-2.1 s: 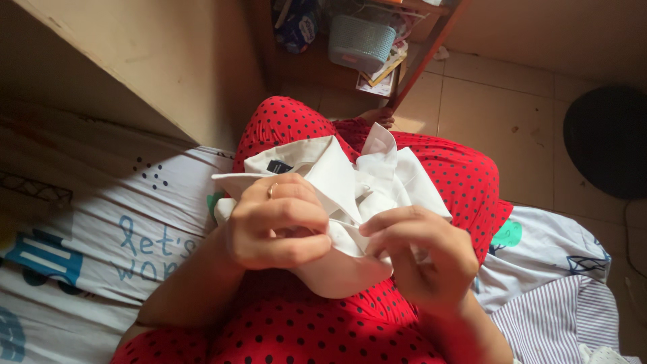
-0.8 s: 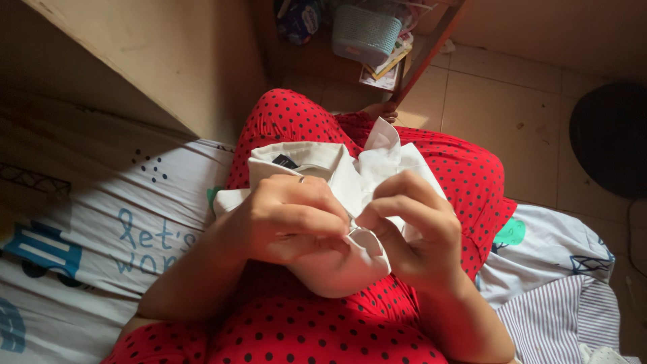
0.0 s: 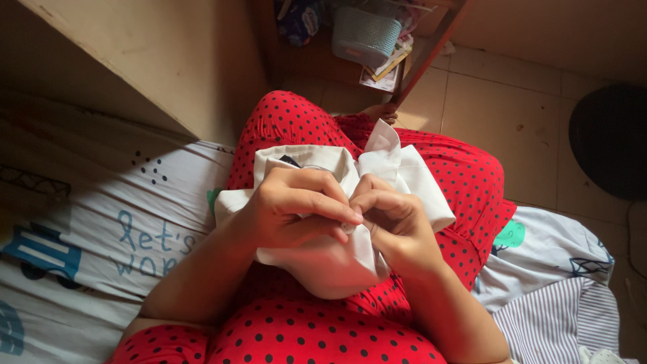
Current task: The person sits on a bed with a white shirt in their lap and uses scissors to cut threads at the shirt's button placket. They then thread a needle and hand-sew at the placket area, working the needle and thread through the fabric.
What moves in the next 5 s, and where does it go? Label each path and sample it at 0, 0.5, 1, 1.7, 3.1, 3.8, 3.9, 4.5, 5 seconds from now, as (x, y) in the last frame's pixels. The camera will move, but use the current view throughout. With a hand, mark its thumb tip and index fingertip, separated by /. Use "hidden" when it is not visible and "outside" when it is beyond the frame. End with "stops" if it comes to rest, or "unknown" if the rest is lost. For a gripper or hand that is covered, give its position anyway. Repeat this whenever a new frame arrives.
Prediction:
white shirt: (339, 249) (339, 240) (338, 225) (339, 216) (338, 213) (341, 211) (340, 212) (353, 234) (362, 231)
left hand: (347, 232)/(355, 218) (343, 216)/(353, 205) (352, 197)/(361, 159) (341, 185)/(341, 155) (332, 190)/(332, 160) (328, 189)/(324, 152) (326, 189)/(322, 153) (341, 222)/(351, 213) (354, 215)/(364, 215)
right hand: (366, 229)/(353, 223) (355, 215)/(354, 206) (359, 205)/(362, 196) (382, 209)/(375, 217) (409, 222)/(402, 226) (425, 195)/(408, 177) (360, 220)/(356, 188) (414, 170)/(413, 168) (487, 164)/(483, 141)

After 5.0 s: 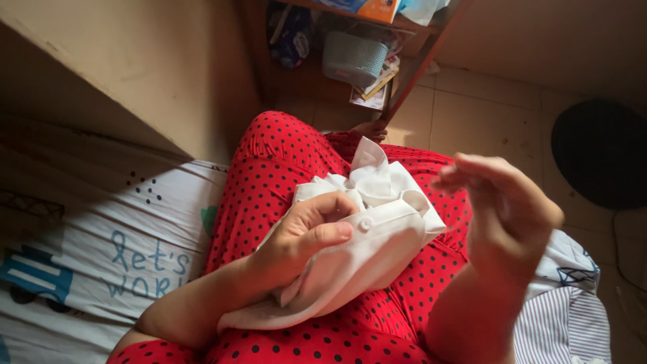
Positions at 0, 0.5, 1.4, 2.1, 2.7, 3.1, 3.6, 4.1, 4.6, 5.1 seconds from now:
sewing needle with white thread: hidden (377, 218) (365, 214) (355, 211) hidden hidden hidden (447, 178) (414, 160) (374, 159)
left hand: (345, 231)/(356, 230) (346, 218)/(352, 220) (345, 218)/(348, 221) (347, 215)/(343, 208) (351, 225)/(347, 218) (343, 228)/(349, 224) (351, 226)/(353, 226) (358, 230)/(353, 223) (353, 232)/(353, 224) (349, 225)/(354, 214)
right hand: (471, 178)/(465, 157) (399, 207)/(401, 204) (396, 208)/(381, 208) (358, 212)/(375, 205) (396, 222)/(385, 211) (374, 243)/(377, 234) (373, 202)/(375, 211) (455, 171)/(452, 173) (420, 146)/(418, 154) (379, 157)/(380, 161)

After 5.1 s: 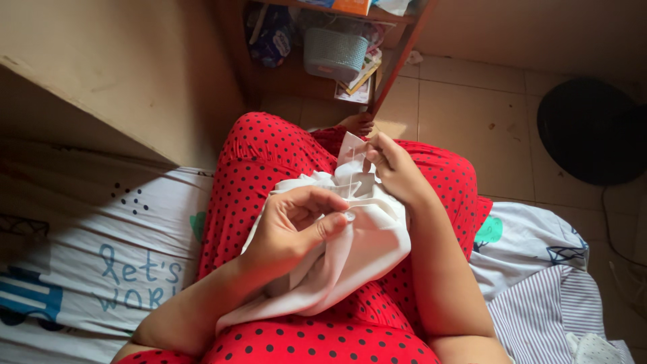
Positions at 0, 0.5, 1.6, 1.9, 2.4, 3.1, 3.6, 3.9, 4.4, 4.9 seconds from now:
white shirt: (344, 241) (341, 256) (337, 260) (337, 261) (337, 261) (334, 259) (334, 260) (334, 260) (334, 259) (334, 254)
sewing needle with white thread: (362, 153) (358, 201) (364, 220) (356, 227) hidden hidden hidden hidden (347, 245) (345, 251)
left hand: (339, 220)/(344, 209) (342, 240)/(347, 218) (337, 245)/(339, 239) (337, 246)/(338, 244) (342, 245)/(342, 244) (342, 242)/(348, 240) (342, 245)/(346, 242) (342, 243)/(346, 244) (345, 240)/(351, 241) (344, 234)/(349, 231)
right hand: (367, 151)/(368, 154) (374, 204)/(368, 200) (376, 223)/(378, 221) (365, 226)/(364, 224) (363, 234)/(368, 232) (360, 232)/(365, 232) (362, 236)/(364, 233) (363, 235)/(364, 232) (362, 231)/(370, 215) (369, 220)/(372, 202)

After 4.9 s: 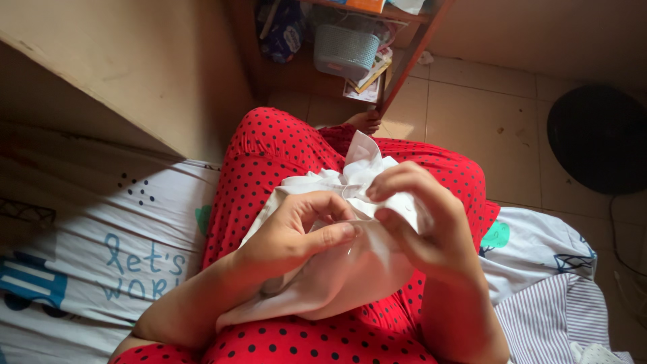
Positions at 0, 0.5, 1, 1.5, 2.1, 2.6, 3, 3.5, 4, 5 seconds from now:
white shirt: (339, 253) (338, 241) (340, 238) (341, 234) (341, 229) (342, 236) (341, 236) (340, 235) (335, 242) (343, 252)
sewing needle with white thread: (350, 250) (371, 206) (366, 206) (432, 231) (393, 254) (380, 226) (364, 209) (357, 207) hidden hidden
left hand: (349, 233)/(354, 230) (341, 205)/(339, 206) (341, 202)/(345, 205) (341, 196)/(344, 199) (333, 185)/(338, 187) (343, 206)/(347, 208) (340, 210)/(343, 208) (345, 210)/(342, 205) (343, 210)/(340, 203) (352, 232)/(351, 225)
right hand: (375, 220)/(379, 202) (395, 256)/(407, 261) (375, 209)/(382, 195) (444, 243)/(447, 251) (407, 261)/(407, 257) (405, 220)/(408, 214) (383, 207)/(377, 202) (377, 212)/(367, 203) (348, 230)/(363, 201) (370, 222)/(369, 222)

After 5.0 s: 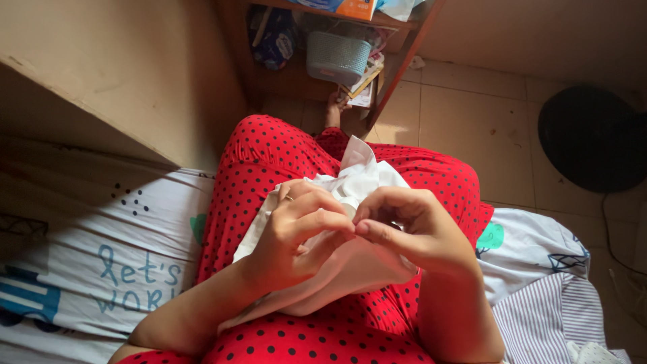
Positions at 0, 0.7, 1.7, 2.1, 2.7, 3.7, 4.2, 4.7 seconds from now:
white shirt: (339, 258) (353, 255) (342, 255) (342, 254) (341, 255) (342, 249) (338, 248) (343, 234)
sewing needle with white thread: hidden (402, 179) (372, 210) (359, 223) hidden hidden (348, 232) hidden
left hand: (348, 237)/(346, 230) (344, 249)/(345, 239) (343, 240)/(345, 230) (343, 240)/(346, 230) (344, 240)/(346, 232) (346, 231)/(346, 221) (344, 218)/(344, 214) (340, 201)/(337, 197)
right hand: (365, 227)/(364, 227) (415, 172)/(412, 169) (370, 214)/(373, 212) (363, 221)/(368, 220) (360, 223)/(369, 220) (372, 208)/(369, 198) (360, 228)/(355, 218) (408, 324)/(405, 325)

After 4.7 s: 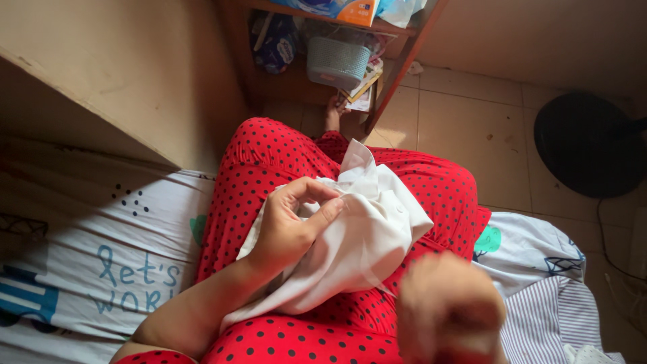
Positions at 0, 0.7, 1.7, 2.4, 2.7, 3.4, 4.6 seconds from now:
sewing needle with white thread: hidden hidden (358, 236) (351, 221) (344, 212) hidden (382, 217)
left hand: (340, 204)/(337, 199) (338, 208)/(334, 202) (337, 223)/(334, 214) (340, 219)/(336, 214) (339, 217)/(332, 210) (335, 220)/(337, 217) (331, 226)/(334, 222)
right hand: (407, 325)/(404, 326) (377, 276)/(384, 276) (385, 237)/(386, 225) (367, 230)/(361, 220) (359, 227)/(354, 217) (347, 225)/(359, 213) (395, 210)/(396, 208)

